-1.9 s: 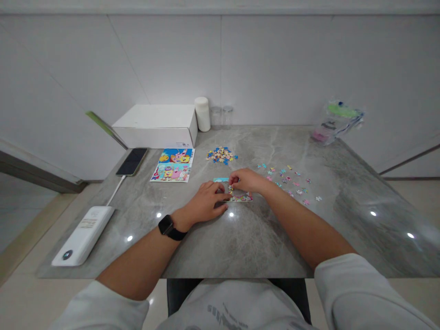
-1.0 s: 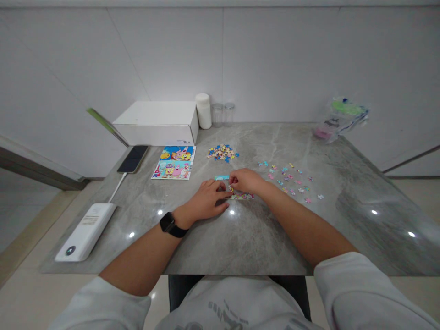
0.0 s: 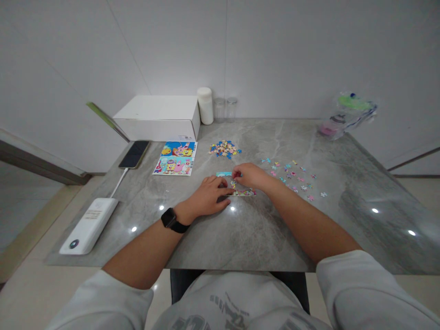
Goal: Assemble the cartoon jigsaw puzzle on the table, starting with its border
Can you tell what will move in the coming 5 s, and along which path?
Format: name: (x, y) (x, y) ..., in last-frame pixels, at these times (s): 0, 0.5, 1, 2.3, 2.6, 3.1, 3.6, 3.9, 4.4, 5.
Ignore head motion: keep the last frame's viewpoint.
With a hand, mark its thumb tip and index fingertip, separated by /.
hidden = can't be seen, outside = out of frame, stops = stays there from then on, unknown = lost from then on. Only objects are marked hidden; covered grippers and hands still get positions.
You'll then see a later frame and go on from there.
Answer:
left hand: (229, 202)/(236, 193) (229, 202)/(236, 193) (229, 202)/(236, 193) (229, 203)/(236, 193) (229, 203)/(235, 193) (229, 203)/(236, 193) (229, 203)/(236, 193) (229, 202)/(236, 192) (225, 191)/(228, 188) (224, 189)/(226, 190)
right hand: (236, 179)/(232, 179) (236, 182)/(232, 182) (237, 178)/(232, 178) (234, 177)/(233, 175) (236, 179)/(233, 180) (236, 181)/(233, 182) (235, 182)/(233, 182) (235, 182)/(233, 182) (254, 159)/(252, 160) (302, 165)/(298, 163)

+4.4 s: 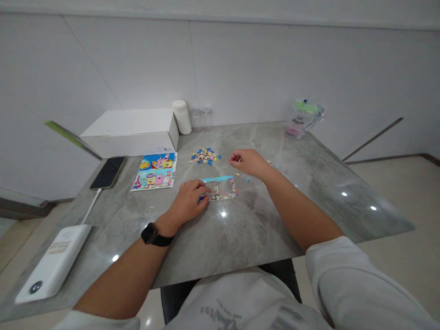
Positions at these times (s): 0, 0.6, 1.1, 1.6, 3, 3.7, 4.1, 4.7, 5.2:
small yellow puzzle piece: (238, 174) (238, 174) (238, 174) (238, 174) (238, 174) (243, 174) (240, 177) (228, 175) (214, 184)
left hand: (208, 197)/(211, 193) (207, 195)/(209, 196) (207, 195)/(208, 196) (204, 191)/(205, 184) (203, 190)/(206, 183) (204, 191)/(207, 184) (203, 192)/(207, 186) (202, 195)/(209, 194) (199, 198)/(210, 201)
right hand: (232, 163)/(230, 164) (274, 163)/(271, 162) (279, 165)/(277, 164) (265, 166)/(261, 164) (242, 173)/(240, 170) (243, 174)/(242, 172) (242, 177)/(241, 176) (230, 176)/(231, 174) (218, 185)/(215, 185)

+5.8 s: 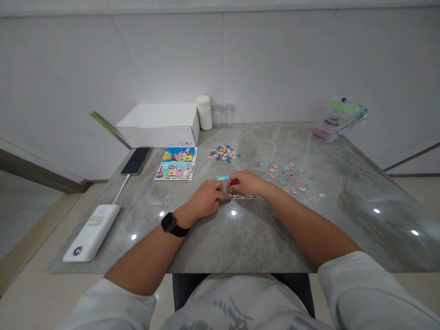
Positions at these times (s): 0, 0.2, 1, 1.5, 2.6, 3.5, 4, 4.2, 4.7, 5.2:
yellow cartoon face puzzle piece: hidden hidden hidden hidden (291, 165) (291, 165) (291, 165) (292, 168) (271, 156) (230, 172)
left hand: (218, 198)/(232, 200) (218, 197)/(232, 200) (219, 198)/(232, 201) (218, 198)/(232, 200) (219, 188)/(227, 188) (219, 187)/(224, 184) (220, 187)/(226, 184) (219, 187)/(226, 184) (218, 187)/(226, 183) (222, 182)/(223, 183)
right hand: (233, 188)/(228, 189) (232, 189)/(228, 190) (232, 190)/(228, 189) (246, 166)/(244, 167) (308, 163)/(305, 161) (311, 167)/(307, 165) (294, 166)/(293, 166) (296, 169)/(294, 168) (274, 156)/(273, 156) (230, 170)/(230, 164)

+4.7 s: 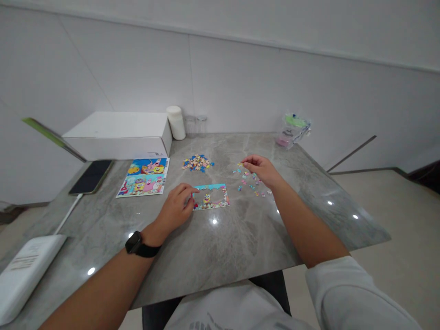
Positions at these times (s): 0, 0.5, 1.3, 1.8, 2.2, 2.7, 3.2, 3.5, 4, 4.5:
yellow cartoon face puzzle piece: (240, 165) (202, 183) (191, 187) (201, 185) (206, 195) (205, 197) stops
left hand: (192, 198)/(200, 193) (195, 193)/(196, 194) (188, 188)/(188, 192) (195, 196)/(197, 196) (202, 210)/(204, 209) stops
right hand: (242, 165)/(242, 164) (201, 181)/(202, 175) (191, 187)/(194, 185) (199, 185)/(200, 183) (205, 193)/(203, 193) (207, 195)/(203, 195) (205, 194)/(203, 194) (205, 193)/(204, 192) (207, 196)/(205, 196) (205, 197)/(205, 196)

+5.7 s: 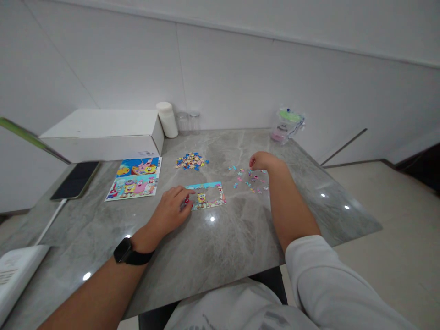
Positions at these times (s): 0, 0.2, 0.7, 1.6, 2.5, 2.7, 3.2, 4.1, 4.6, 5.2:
purple and blue puzzle piece: hidden (251, 172) (249, 171) (207, 176) (204, 177) (204, 179) (227, 173) (228, 177) (228, 177) hidden
light blue patterned puzzle piece: hidden hidden hidden hidden hidden hidden hidden (250, 182) (251, 180) (231, 169)
right hand: (253, 170)/(250, 168) (254, 175)/(248, 171) (251, 178)/(250, 175) (206, 177)/(208, 174) (205, 181)/(206, 177) (206, 181)/(206, 177) (229, 174)/(228, 172) (257, 172)/(256, 170) (257, 184)/(253, 181) (237, 172)/(231, 170)

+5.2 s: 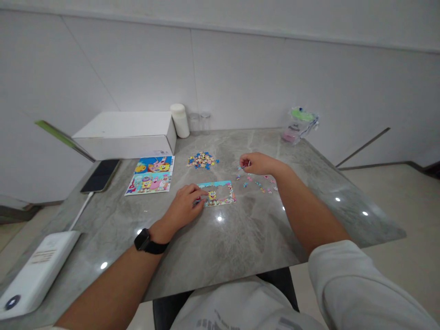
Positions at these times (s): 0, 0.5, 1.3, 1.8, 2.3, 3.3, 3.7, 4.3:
light blue patterned puzzle piece: (241, 168) (212, 172) (208, 180) (209, 188) stops
left hand: (204, 199)/(209, 196) (204, 200)/(209, 196) (205, 203)/(210, 199) (208, 206)/(213, 201) (208, 207)/(213, 202) (208, 208)/(214, 201) stops
right hand: (247, 171)/(241, 169) (212, 172)/(211, 172) (208, 182)/(209, 181) (211, 188)/(210, 188) (211, 188)/(210, 188) (213, 186)/(210, 185) stops

